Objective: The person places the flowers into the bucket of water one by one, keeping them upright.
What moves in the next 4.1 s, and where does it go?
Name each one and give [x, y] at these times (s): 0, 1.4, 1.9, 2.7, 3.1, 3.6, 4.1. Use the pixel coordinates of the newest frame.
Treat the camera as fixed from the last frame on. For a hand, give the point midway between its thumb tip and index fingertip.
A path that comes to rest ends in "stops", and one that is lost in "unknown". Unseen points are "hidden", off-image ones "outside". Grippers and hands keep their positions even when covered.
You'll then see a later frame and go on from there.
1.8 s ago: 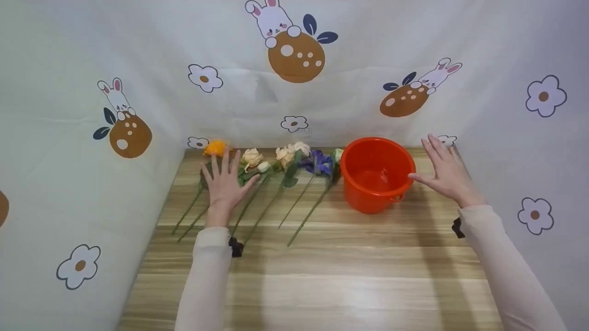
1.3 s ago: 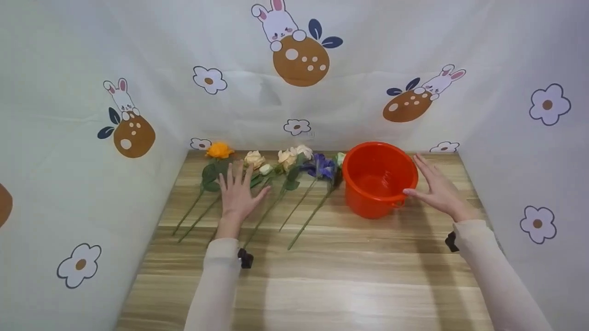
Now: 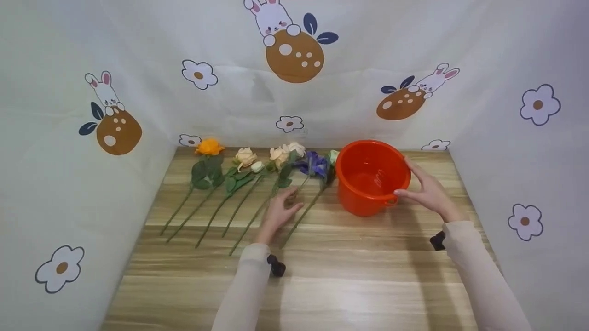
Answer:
pale green rose: [323, 188] [321, 187] [319, 168] [326, 134] [330, 118] [339, 100] [353, 95]
left hand: [296, 198] [302, 209] [303, 198] [307, 170] [315, 157] [329, 143] [341, 138]

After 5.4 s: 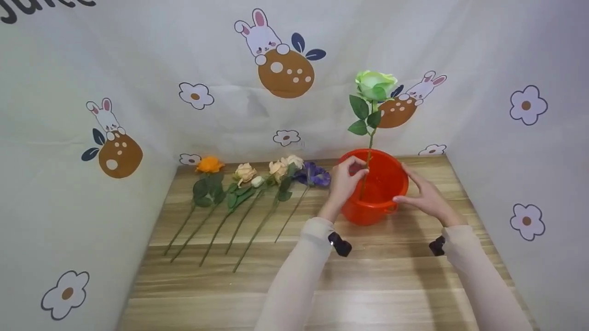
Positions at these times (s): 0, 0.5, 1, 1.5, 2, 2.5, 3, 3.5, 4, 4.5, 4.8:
pale green rose: [372, 135] [387, 147] [391, 157] stops
left hand: [364, 170] [374, 182] [372, 190] [369, 193] [375, 187] [377, 170] [352, 155] [325, 160] [304, 172] [295, 186] [290, 196]

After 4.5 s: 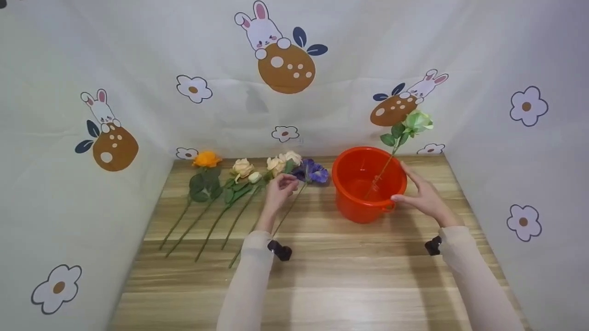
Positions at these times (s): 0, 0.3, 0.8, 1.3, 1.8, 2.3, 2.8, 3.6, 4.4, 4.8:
blue-purple iris: [303, 187] [303, 187] [303, 187] [303, 187] [303, 187] [303, 189] [304, 190] [302, 176] [298, 165] [300, 158]
left hand: [293, 183] [288, 193] [286, 203] [287, 205] [288, 208] [288, 209] [290, 208] [292, 200] [296, 186] [298, 179]

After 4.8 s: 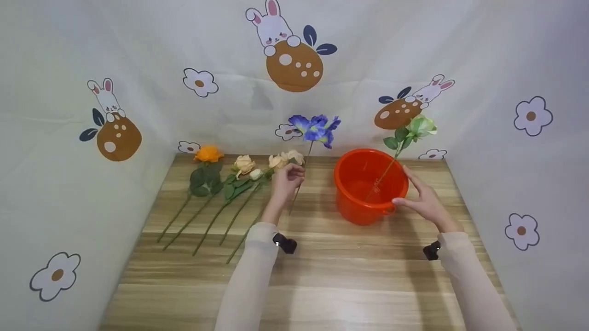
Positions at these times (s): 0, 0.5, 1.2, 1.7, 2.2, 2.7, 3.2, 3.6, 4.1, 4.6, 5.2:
blue-purple iris: [308, 154] [312, 141] [326, 122] [340, 113] [351, 113] [359, 118] [372, 127] [376, 144] [378, 155] [376, 158] [375, 161]
left hand: [299, 177] [304, 165] [320, 144] [333, 138] [343, 137] [350, 143] [364, 147] [367, 162] [367, 172] [365, 178] [365, 179]

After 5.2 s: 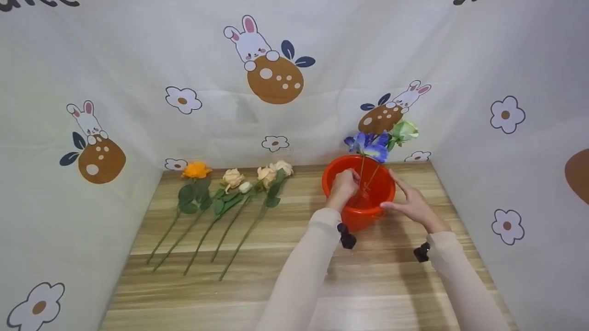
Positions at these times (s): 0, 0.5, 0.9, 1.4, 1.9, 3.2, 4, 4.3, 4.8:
cream rose with leafy stem: [263, 208] [263, 208] [263, 208] [263, 208] [263, 208] [263, 208] [262, 209] [266, 208] [272, 200]
left hand: [353, 185] [356, 175] [345, 165] [316, 162] [287, 173] [252, 212] [258, 219] [260, 218] [266, 213]

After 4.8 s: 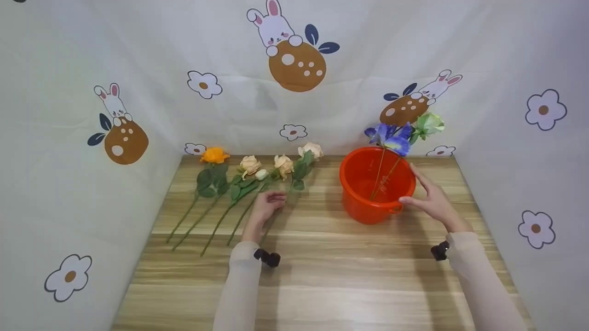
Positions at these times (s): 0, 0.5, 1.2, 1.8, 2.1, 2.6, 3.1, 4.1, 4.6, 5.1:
cream rose with leafy stem: [291, 188] [295, 181] [300, 163] [305, 144] [310, 129] [329, 102] [349, 94] [368, 131] [370, 139] [371, 143]
left hand: [281, 201] [287, 194] [291, 179] [298, 160] [304, 147] [323, 125] [343, 120] [362, 149] [364, 158] [363, 161]

